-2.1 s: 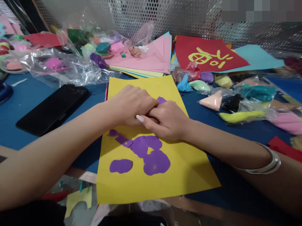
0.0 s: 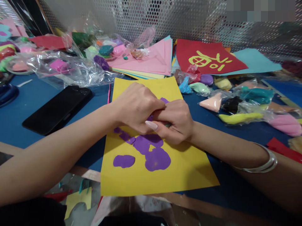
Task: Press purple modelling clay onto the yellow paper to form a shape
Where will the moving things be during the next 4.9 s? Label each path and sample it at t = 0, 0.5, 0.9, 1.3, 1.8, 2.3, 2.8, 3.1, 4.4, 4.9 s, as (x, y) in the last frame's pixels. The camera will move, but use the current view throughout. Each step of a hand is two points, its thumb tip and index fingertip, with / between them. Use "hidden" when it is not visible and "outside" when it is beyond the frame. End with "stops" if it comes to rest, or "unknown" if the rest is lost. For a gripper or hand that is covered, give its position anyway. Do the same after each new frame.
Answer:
left hand: (156, 121)/(147, 116) (164, 116)/(150, 113) (162, 119)/(147, 115) (160, 126)/(147, 117) (158, 123)/(146, 117) (156, 123)/(144, 117) (160, 126)/(146, 118) stops
right hand: (148, 123)/(159, 129) (148, 122)/(155, 127) (146, 127)/(153, 129) (143, 137)/(152, 131) (145, 134)/(155, 131) (140, 136)/(150, 128) (142, 136)/(150, 129) (141, 136)/(150, 127) (143, 133)/(153, 128) (144, 132)/(152, 128)

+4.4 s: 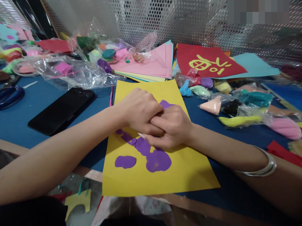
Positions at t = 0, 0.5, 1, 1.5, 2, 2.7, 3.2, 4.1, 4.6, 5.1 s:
left hand: (162, 126)/(148, 118) (160, 126)/(148, 118) (160, 124)/(148, 117) (158, 123)/(148, 117) (158, 123)/(148, 116) (153, 120)/(148, 116) stops
right hand: (145, 134)/(154, 130) (145, 133)/(153, 129) (145, 132)/(153, 128) (144, 131)/(153, 126) (144, 131)/(154, 127) (147, 128)/(151, 124) stops

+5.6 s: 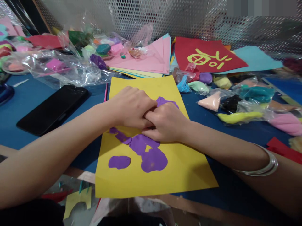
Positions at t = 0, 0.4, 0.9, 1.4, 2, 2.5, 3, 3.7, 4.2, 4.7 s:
left hand: (149, 118)/(144, 114) (149, 119)/(144, 113) (149, 118)/(144, 113) (149, 118)/(144, 114) (150, 117)/(143, 114) (155, 104)/(147, 104) (160, 112)/(146, 106) (165, 101)/(147, 104) (165, 103)/(146, 103) (163, 106)/(145, 105)
right hand: (143, 126)/(150, 124) (142, 126)/(150, 123) (143, 126)/(148, 123) (142, 127)/(146, 123) (143, 125)/(148, 122) (152, 112)/(149, 111) (150, 120)/(143, 107) (154, 112)/(153, 107) (154, 113)/(152, 106) (150, 108)/(150, 110)

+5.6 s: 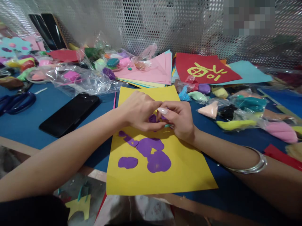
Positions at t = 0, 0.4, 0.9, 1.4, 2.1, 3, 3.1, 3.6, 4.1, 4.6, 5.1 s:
left hand: (165, 125)/(152, 116) (161, 118)/(149, 115) (157, 113)/(150, 113) (158, 120)/(149, 115) (156, 115)/(149, 114) (158, 121)/(149, 118) (159, 119)/(150, 116) (163, 119)/(148, 115) (159, 114)/(150, 114) (170, 119)/(147, 116) (165, 114)/(150, 114)
right hand: (158, 109)/(163, 122) (154, 114)/(160, 125) (155, 114)/(160, 122) (151, 121)/(153, 122) (153, 117)/(152, 120) (155, 117)/(162, 125) (157, 115)/(162, 123) (155, 116)/(160, 125) (155, 114)/(158, 124) (153, 125)/(147, 125) (159, 116)/(154, 122)

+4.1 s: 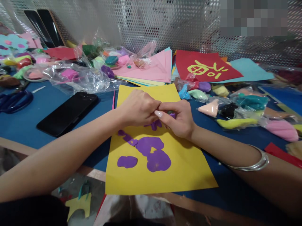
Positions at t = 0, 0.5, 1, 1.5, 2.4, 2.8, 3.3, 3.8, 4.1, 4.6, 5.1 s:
left hand: (158, 112)/(149, 113) (170, 117)/(146, 115) (165, 113)/(149, 112) (156, 111)/(150, 114) (162, 119)/(147, 114) (163, 116)/(148, 116) (158, 120)/(148, 117) (163, 117)/(155, 110) (159, 114)/(153, 111) (158, 116)/(152, 114) (155, 119)/(152, 115)
right hand: (155, 113)/(157, 123) (152, 123)/(146, 124) (158, 114)/(153, 120) (154, 114)/(154, 120) (152, 118)/(156, 128) (152, 117)/(156, 127) (149, 120)/(153, 127) (150, 116)/(158, 124) (152, 115)/(156, 124) (151, 118)/(148, 122) (151, 117)/(147, 121)

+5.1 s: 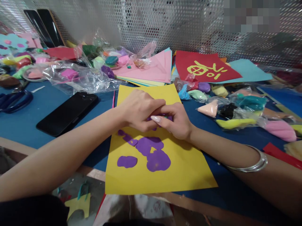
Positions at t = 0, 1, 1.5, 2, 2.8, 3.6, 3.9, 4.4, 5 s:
right hand: (151, 117)/(147, 121) (151, 119)/(152, 126) (151, 119)/(154, 127) (150, 119)/(159, 129) (151, 120)/(158, 130) (150, 120)/(155, 129) stops

